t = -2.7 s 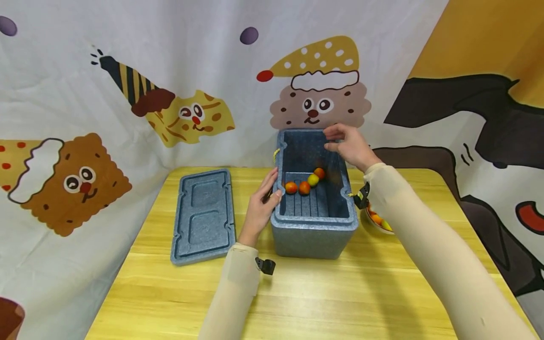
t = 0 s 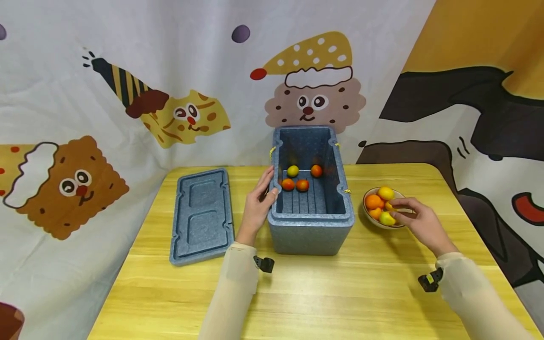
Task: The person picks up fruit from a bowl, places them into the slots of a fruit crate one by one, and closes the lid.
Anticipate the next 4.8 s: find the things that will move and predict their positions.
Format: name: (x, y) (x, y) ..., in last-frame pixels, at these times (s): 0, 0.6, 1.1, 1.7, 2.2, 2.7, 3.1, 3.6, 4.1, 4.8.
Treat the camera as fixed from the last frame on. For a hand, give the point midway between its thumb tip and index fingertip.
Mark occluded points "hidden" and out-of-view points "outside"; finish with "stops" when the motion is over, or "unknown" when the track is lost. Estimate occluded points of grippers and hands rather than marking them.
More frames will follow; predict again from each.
yellow lemon: (387, 218) (388, 219) (387, 219) (386, 218) (386, 217) (391, 201) (393, 177) (389, 149) (381, 137) (342, 129)
right hand: (394, 208) (387, 217) (385, 217) (385, 216) (386, 214) (393, 195) (398, 171) (395, 143) (384, 131) (347, 123)

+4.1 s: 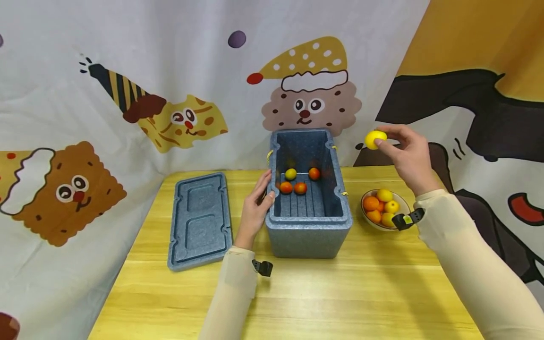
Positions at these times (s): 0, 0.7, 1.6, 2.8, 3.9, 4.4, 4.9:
yellow lemon: (376, 140) (337, 132) (322, 139) (317, 147) (298, 181) stops
right hand: (379, 133) (343, 126) (325, 134) (318, 145) (330, 143) (370, 149) (399, 181)

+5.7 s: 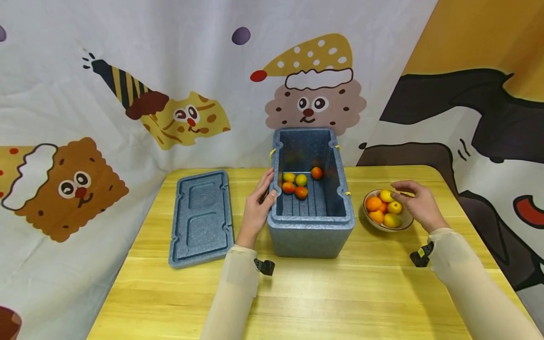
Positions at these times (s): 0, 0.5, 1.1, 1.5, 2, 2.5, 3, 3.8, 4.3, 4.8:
yellow lemon with dark spot: (386, 195) (386, 197) (385, 197) (385, 197) (386, 196) (388, 194) (395, 175) (389, 154) (374, 142) (358, 137)
right hand: (395, 189) (388, 195) (386, 196) (386, 196) (386, 195) (389, 192) (400, 172) (393, 152) (377, 138) (360, 133)

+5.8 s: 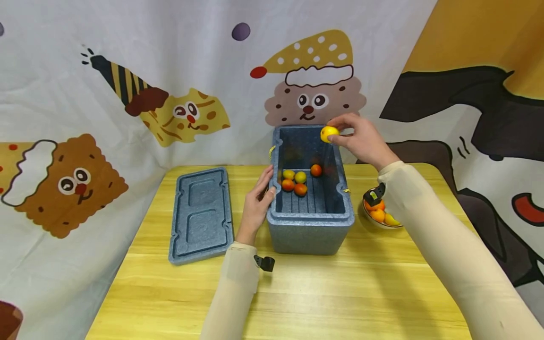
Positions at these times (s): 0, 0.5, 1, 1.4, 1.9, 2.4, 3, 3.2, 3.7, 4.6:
yellow lemon with dark spot: (330, 134) (320, 137) (316, 143) (316, 147) (317, 148) (316, 178) stops
right hand: (331, 131) (320, 135) (316, 141) (316, 145) (316, 147) (318, 147) (320, 146) (327, 145) (346, 150) (381, 173)

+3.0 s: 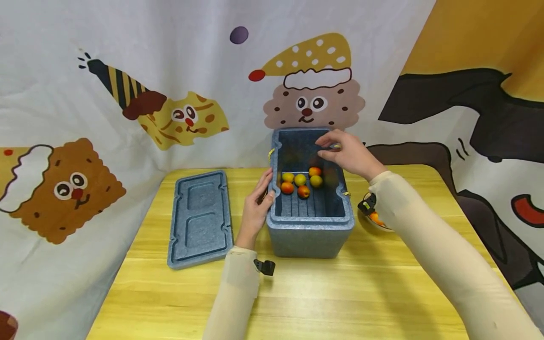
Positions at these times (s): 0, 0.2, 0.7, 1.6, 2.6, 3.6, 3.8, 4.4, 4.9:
right hand: (320, 149) (326, 148) (345, 152) (380, 175) (383, 199) (372, 205) (372, 205) (373, 203) (378, 197)

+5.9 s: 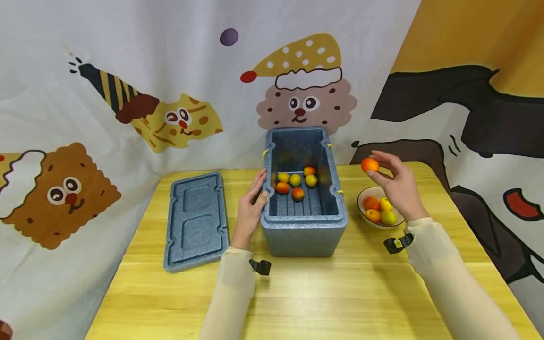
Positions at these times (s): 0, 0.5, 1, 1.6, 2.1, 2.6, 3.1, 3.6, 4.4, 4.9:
orange tangerine: (370, 165) (349, 137) (333, 132) (316, 143) (311, 153) (312, 154) (300, 187) stops
right hand: (372, 162) (350, 135) (335, 130) (315, 142) (310, 153) (311, 154) (310, 154) (313, 152) (339, 151) (363, 155)

